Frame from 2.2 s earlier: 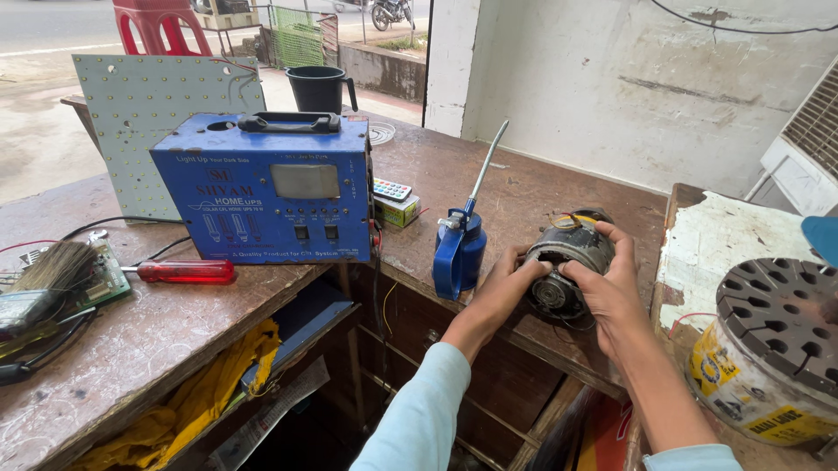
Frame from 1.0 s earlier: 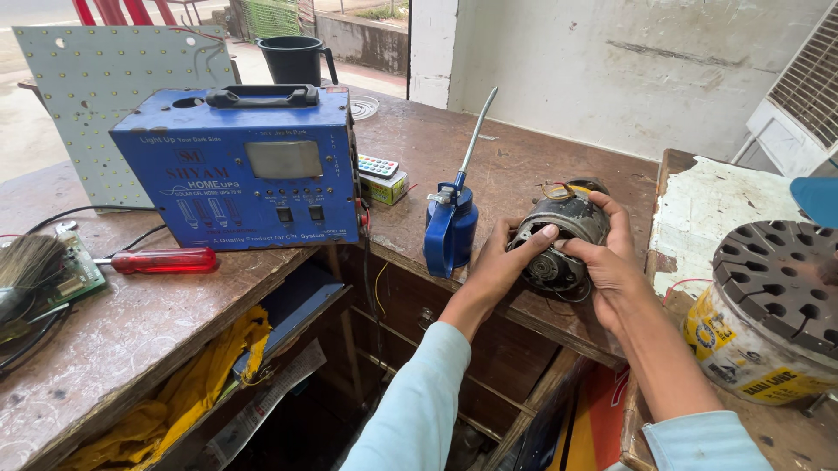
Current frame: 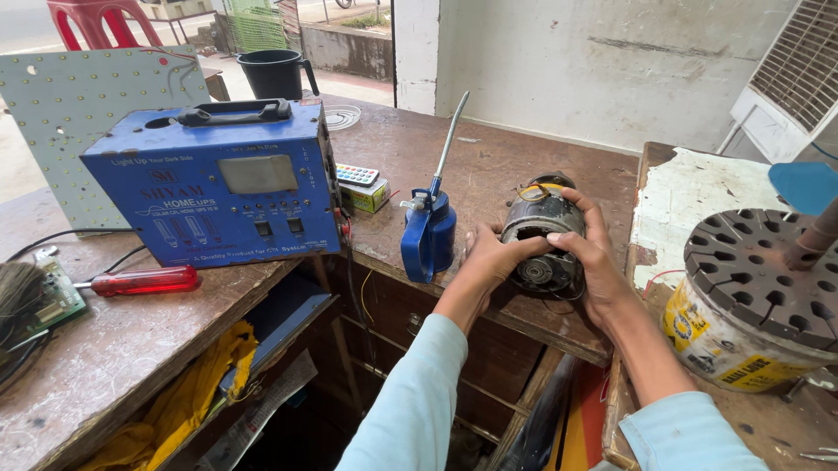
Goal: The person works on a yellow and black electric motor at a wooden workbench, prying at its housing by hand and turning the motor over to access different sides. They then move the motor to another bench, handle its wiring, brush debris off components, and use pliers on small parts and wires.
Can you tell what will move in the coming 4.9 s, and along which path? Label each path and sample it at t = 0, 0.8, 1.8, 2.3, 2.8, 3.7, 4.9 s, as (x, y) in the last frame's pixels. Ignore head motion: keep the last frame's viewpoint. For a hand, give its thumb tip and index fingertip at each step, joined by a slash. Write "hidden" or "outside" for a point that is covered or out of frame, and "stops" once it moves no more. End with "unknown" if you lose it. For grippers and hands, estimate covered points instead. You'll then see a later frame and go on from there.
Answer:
left hand: (549, 243)/(495, 224) (527, 233)/(511, 233) (535, 234)/(506, 226) (506, 219)/(508, 220) (488, 214)/(503, 223) (487, 219)/(475, 200) (504, 254)/(465, 202)
right hand: (555, 237)/(563, 191) (566, 238)/(561, 194) (596, 216)/(575, 196) (578, 218)/(585, 207) (564, 219)/(587, 213) (501, 248)/(558, 195) (615, 215)/(596, 226)

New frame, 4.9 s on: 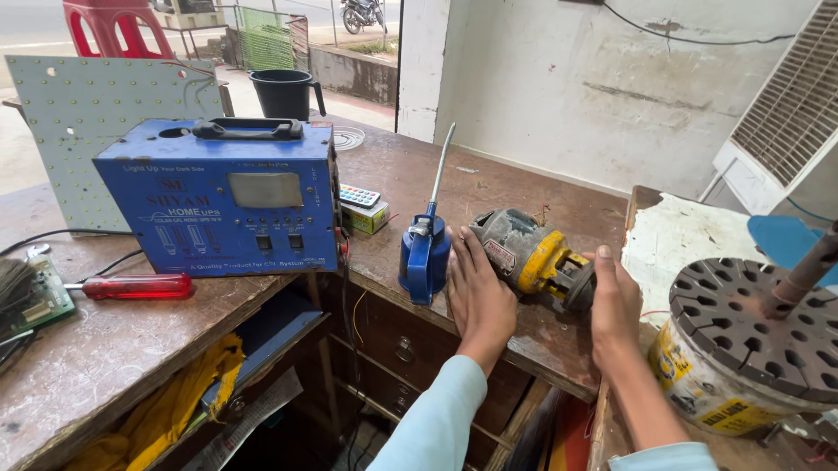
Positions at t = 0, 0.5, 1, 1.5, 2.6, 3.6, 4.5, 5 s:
yellow and black electric motor: (530, 256) (532, 264) (528, 266) (533, 266) (533, 262) (536, 272) (535, 268) (536, 264)
left hand: (495, 283)/(460, 230) (499, 293)/(468, 232) (480, 294)/(481, 243) (494, 303)/(485, 249) (493, 304)/(466, 251) (489, 305)/(482, 251) (488, 298)/(480, 256) (498, 286)/(474, 246)
right hand: (603, 254)/(585, 262) (606, 252)/(576, 270) (569, 262)/(575, 247) (542, 283)/(558, 232) (601, 250)/(617, 241) (597, 252)/(583, 252) (550, 290)/(576, 226) (565, 269)/(589, 237)

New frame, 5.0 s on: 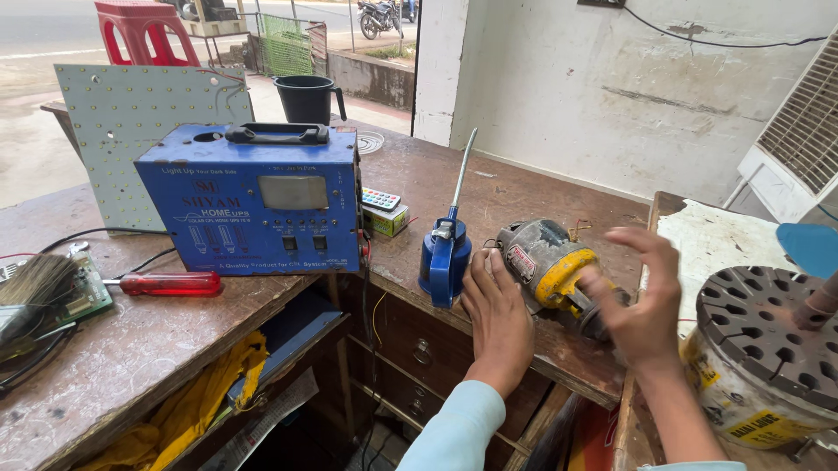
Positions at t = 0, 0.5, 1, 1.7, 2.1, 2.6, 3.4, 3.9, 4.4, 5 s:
left hand: (516, 290)/(493, 250) (512, 303)/(489, 248) (526, 288)/(485, 246) (528, 293)/(484, 245) (520, 296)/(487, 244) (560, 320)/(507, 247) (547, 322)/(507, 259) (550, 322)/(515, 271) (541, 314)/(516, 272) (525, 309)/(518, 275)
right hand: (585, 275)/(610, 243) (561, 309)/(595, 242) (581, 291)/(649, 232) (535, 289)/(603, 233) (564, 294)/(597, 231) (582, 276)/(586, 239) (543, 290)/(577, 234) (583, 266)/(585, 236) (610, 246)/(591, 239) (616, 244)/(590, 240)

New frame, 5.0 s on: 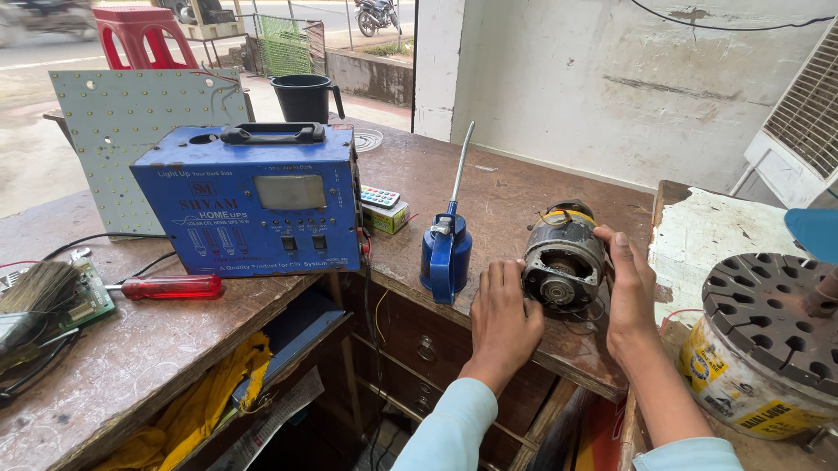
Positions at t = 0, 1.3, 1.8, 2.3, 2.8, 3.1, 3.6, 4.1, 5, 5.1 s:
left hand: (529, 303)/(521, 269) (531, 318)/(544, 283) (538, 313)/(553, 271) (537, 250)/(533, 219) (586, 244)/(585, 221) (584, 241)/(578, 228) (574, 248)/(576, 228) stops
right hand: (620, 234)/(594, 231) (564, 269)/(600, 235) (562, 271)/(596, 227) (572, 266)/(593, 236) (598, 244)/(598, 240) (606, 250)/(609, 249) (589, 255)/(597, 261) (578, 262)/(591, 267) (578, 265)/(590, 278) (581, 265)/(595, 284)

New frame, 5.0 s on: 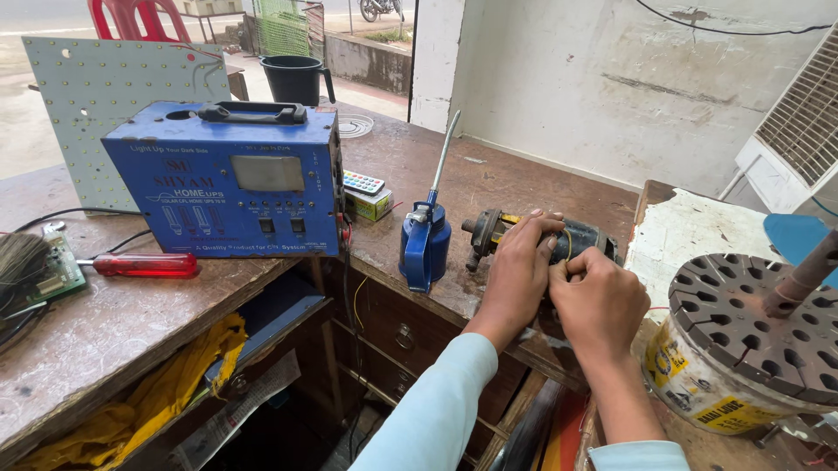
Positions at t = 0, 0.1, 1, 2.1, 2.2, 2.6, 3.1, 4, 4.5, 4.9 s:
left hand: (552, 239)/(557, 228) (553, 238)/(556, 224) (552, 235)/(548, 239) (550, 248)/(551, 249) (549, 248)/(552, 250) (548, 250)/(552, 253) (558, 242)/(550, 219) (564, 233)/(555, 229) (553, 243)/(553, 223) (546, 248)/(545, 245)
right hand: (559, 261)/(569, 273) (561, 260)/(573, 279) (566, 249)/(567, 247) (560, 260)/(570, 220) (560, 260)/(566, 225) (558, 261)/(572, 239) (557, 260)/(568, 270) (578, 248)/(585, 256) (566, 257)/(575, 271) (560, 261)/(568, 275)

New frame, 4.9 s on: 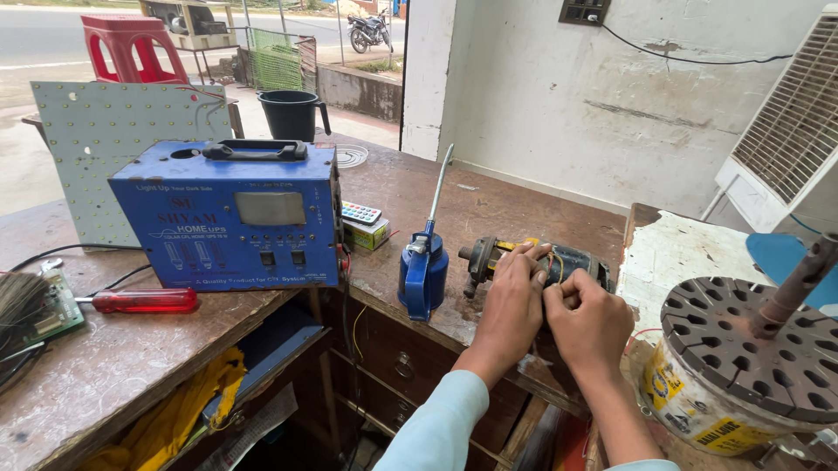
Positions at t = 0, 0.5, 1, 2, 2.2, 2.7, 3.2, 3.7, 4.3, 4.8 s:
left hand: (541, 273)/(539, 270) (542, 279)/(551, 262) (544, 271)/(546, 268) (535, 266)/(532, 260) (535, 266)/(532, 261) (539, 267)/(536, 263) (557, 273)/(548, 255) (545, 268)/(545, 256) (544, 277)/(541, 262) (543, 283)/(538, 258)
right hand: (554, 284)/(563, 298) (551, 282)/(564, 299) (555, 283)/(563, 296) (554, 285)/(554, 273) (553, 282)/(564, 275) (574, 275)/(574, 273) (575, 270)/(583, 289) (572, 276)/(575, 289) (561, 288)/(569, 302) (559, 291)/(569, 308)

